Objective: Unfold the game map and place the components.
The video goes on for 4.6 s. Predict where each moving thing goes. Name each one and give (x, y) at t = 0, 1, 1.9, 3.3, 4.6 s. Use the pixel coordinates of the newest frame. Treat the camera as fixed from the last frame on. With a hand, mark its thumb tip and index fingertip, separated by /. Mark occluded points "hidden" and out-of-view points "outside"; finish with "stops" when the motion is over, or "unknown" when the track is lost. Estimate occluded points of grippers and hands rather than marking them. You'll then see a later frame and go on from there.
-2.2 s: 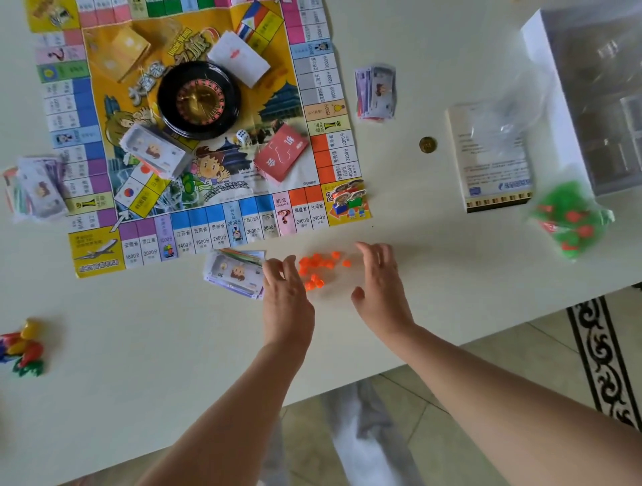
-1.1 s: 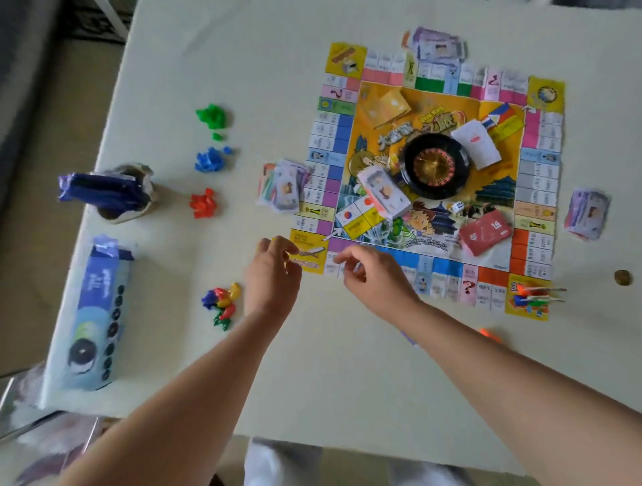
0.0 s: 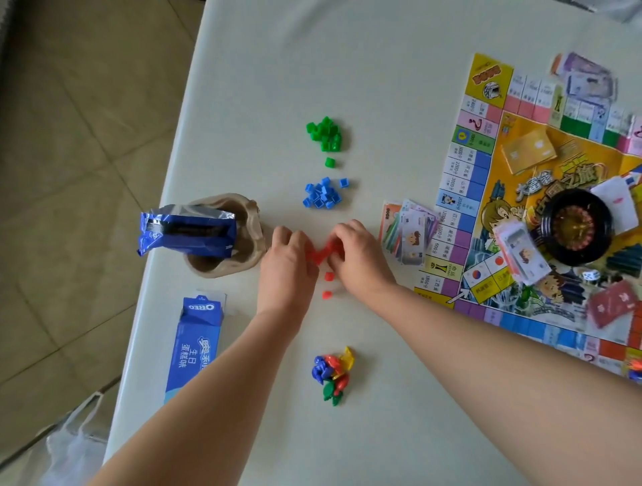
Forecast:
small red plastic houses: (321, 256) (315, 279) (316, 258) (449, 308) (501, 292)
left hand: (307, 260)/(307, 253) (316, 304)/(309, 300) (293, 281)/(305, 288) (433, 286)/(443, 308) (449, 265)/(439, 263)
right hand: (336, 250)/(331, 247) (346, 324)/(365, 305) (305, 269)/(325, 223) (478, 304)/(487, 317) (510, 290)/(505, 293)

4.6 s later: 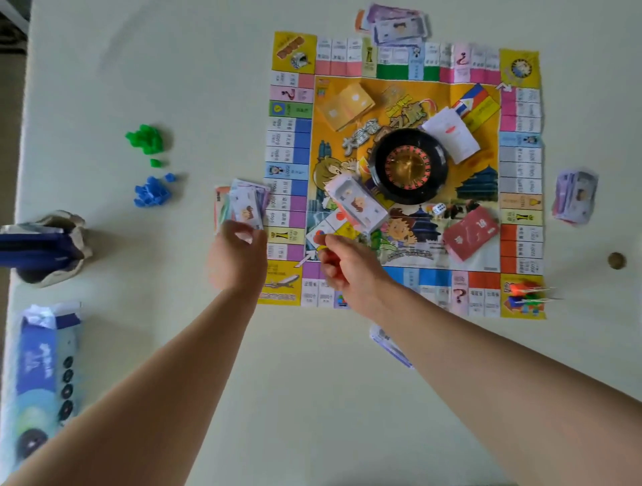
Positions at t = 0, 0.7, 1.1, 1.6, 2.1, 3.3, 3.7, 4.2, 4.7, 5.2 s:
small red plastic houses: (321, 243) (327, 240) (517, 243) (600, 162) (579, 137) (581, 135) (585, 134) (585, 134) hidden hidden
left hand: (257, 228)/(253, 229) (267, 227)/(272, 232) (482, 234)/(499, 243) (568, 162)/(576, 156) (563, 138)/(570, 130) (559, 147)/(574, 111) (541, 175)/(554, 169) (297, 236)/(305, 225) (148, 230)/(125, 199) (150, 212)/(150, 187)
right hand: (327, 239)/(314, 242) (332, 218)/(325, 231) (510, 231)/(516, 236) (598, 157)/(587, 156) (585, 141)/(580, 126) (593, 149)/(595, 118) (589, 148)/(582, 160) (325, 230)/(324, 234) (193, 222)/(189, 197) (174, 199)/(167, 185)

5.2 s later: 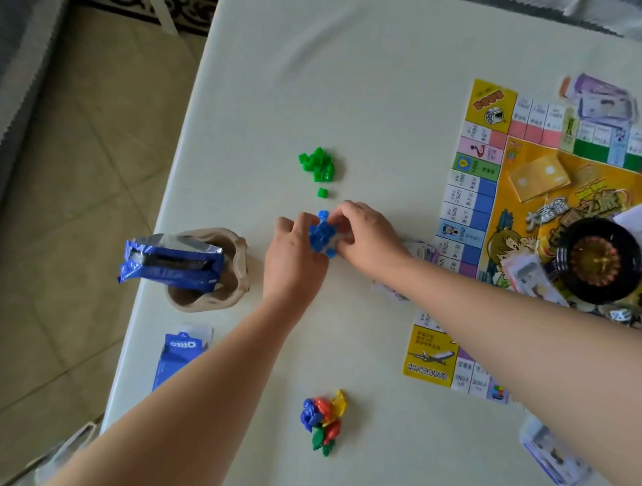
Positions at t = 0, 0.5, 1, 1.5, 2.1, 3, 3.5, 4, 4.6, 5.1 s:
small blue plastic houses: (322, 235) (337, 226) (337, 226) (337, 226) (324, 233) (340, 247) (323, 249) (341, 259) (304, 256) (374, 245)
small green plastic houses: (318, 165) (313, 166) (370, 171) (416, 192) stops
left hand: (313, 249)/(316, 220) (304, 191)/(302, 150) (360, 172)/(367, 156) (385, 200)/(388, 157) (324, 250)/(310, 218) (292, 257)/(300, 246) (312, 261)/(294, 273) (299, 257)/(317, 271) (302, 243)/(297, 272) (333, 253)/(350, 261)
right hand: (340, 240)/(331, 220) (312, 193)/(311, 137) (370, 181)/(372, 160) (408, 208)/(416, 165) (329, 238)/(313, 211) (371, 228)/(363, 222) (327, 247)/(355, 269) (356, 236)/(342, 255) (296, 215)/(335, 229) (383, 208)/(392, 224)

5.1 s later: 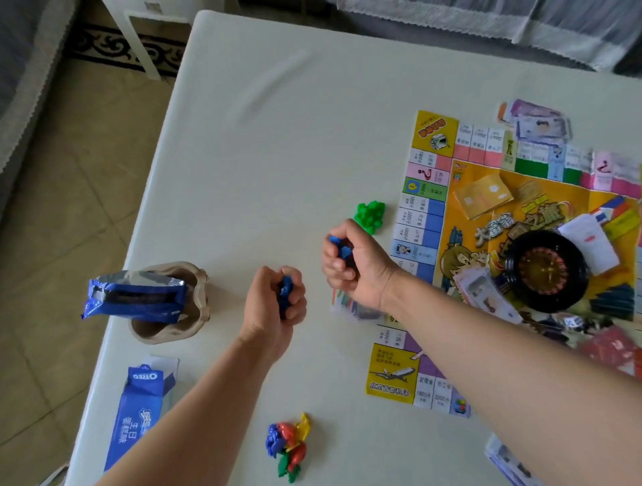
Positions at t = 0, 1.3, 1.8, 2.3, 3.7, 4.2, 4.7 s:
small blue plastic houses: (315, 271) (592, 127) (600, 134) stops
left hand: (285, 279)/(298, 286) (575, 123)/(581, 120) (590, 136)/(596, 113) (567, 136)/(584, 108) (410, 413)/(413, 387) (289, 479)/(266, 419) (286, 477)/(278, 450)
right hand: (328, 234)/(333, 250) (604, 131)/(593, 128) (596, 141)/(603, 121) (609, 153)/(629, 123) (427, 410)/(417, 390) (336, 463)/(320, 400) (306, 452)/(291, 434)

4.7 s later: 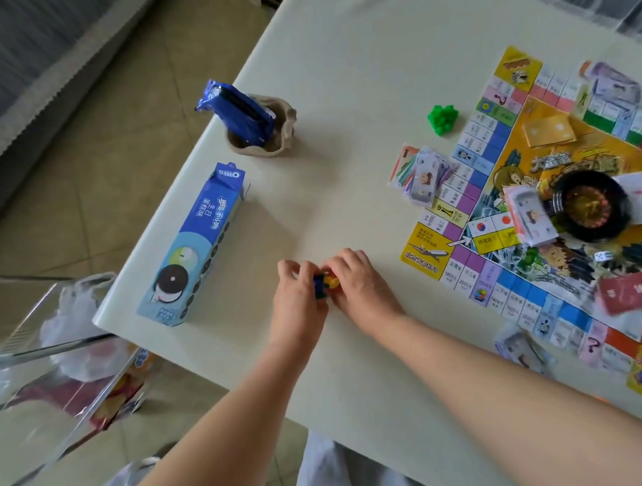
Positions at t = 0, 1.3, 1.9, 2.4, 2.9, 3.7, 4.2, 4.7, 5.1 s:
bunch of multicolored game pawns: (325, 285) (338, 284) (324, 300) (377, 288) (572, 329) outside outside outside outside
left hand: (317, 298)/(315, 276) (310, 290)/(302, 306) (327, 289)/(310, 302) (335, 288)/(345, 297) (565, 311)/(559, 343) outside outside outside outside
right hand: (335, 290)/(327, 272) (364, 260)/(375, 271) (348, 275)/(346, 260) (405, 278)/(409, 279) (562, 314)/(561, 318) outside outside outside outside

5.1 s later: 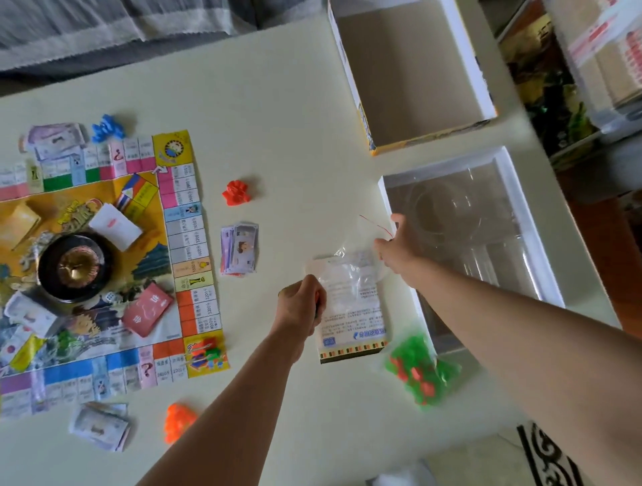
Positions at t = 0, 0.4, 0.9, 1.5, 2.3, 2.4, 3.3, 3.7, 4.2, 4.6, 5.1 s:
bunch of multicolored game pawns: (319, 303) (315, 307) (307, 313) (257, 356) (306, 338) (295, 338) (291, 340) (294, 333) (308, 354) (319, 371) (331, 363)
clear zip bag with red seal: (358, 259) (350, 274) (313, 309) (307, 349) (319, 327) (320, 327) (321, 322) (322, 322) (307, 312) (304, 302) (310, 297)
left hand: (316, 294)/(320, 304) (319, 281)/(337, 288) (292, 284)/(288, 322) (256, 350)/(254, 387) (288, 337)/(289, 368) (285, 334)/(288, 365) (284, 314)/(298, 339) (280, 302)/(285, 326) (297, 324)/(289, 313) (268, 311)/(275, 307) (284, 331)/(289, 326)
right hand: (376, 241)/(390, 217) (374, 247)/(375, 247) (320, 315)/(316, 314) (329, 363)/(330, 366) (308, 314)/(306, 321) (309, 314)/(309, 321) (326, 316)/(321, 307) (326, 319)/(319, 309) (308, 299)/(308, 297) (318, 324)/(318, 321) (320, 305)/(315, 307)

